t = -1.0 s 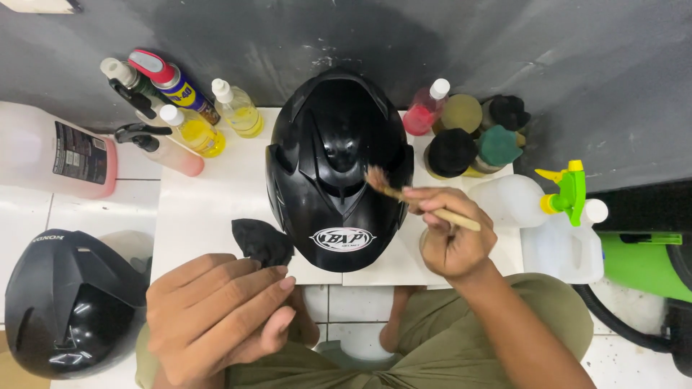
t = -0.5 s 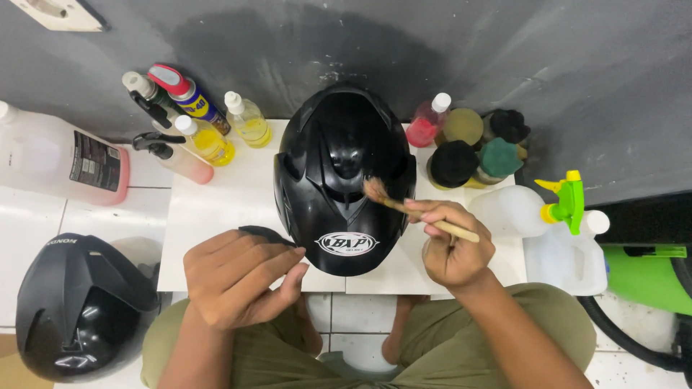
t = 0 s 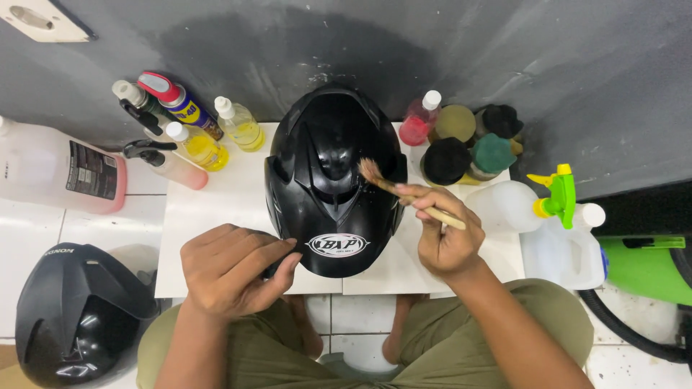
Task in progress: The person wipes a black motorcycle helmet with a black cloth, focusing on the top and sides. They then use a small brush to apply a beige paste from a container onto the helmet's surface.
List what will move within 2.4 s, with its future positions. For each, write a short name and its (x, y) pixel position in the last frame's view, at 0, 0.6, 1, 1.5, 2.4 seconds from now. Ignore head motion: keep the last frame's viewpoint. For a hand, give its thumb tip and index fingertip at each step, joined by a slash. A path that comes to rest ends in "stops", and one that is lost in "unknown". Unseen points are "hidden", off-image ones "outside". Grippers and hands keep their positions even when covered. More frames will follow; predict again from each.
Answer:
small wooden-handled brush: (412, 199) (400, 211) (416, 199) (407, 238) (401, 203)
black cloth: (258, 250) (266, 264) (272, 272) stops
left hand: (296, 252)/(290, 247) (300, 212)/(295, 196) (304, 205)/(268, 175) (308, 208)/(273, 173) (294, 174)/(266, 150)
right hand: (428, 211)/(419, 203) (406, 224)/(404, 220) (430, 217)/(426, 208) (415, 250)/(413, 246) (413, 225)/(404, 218)

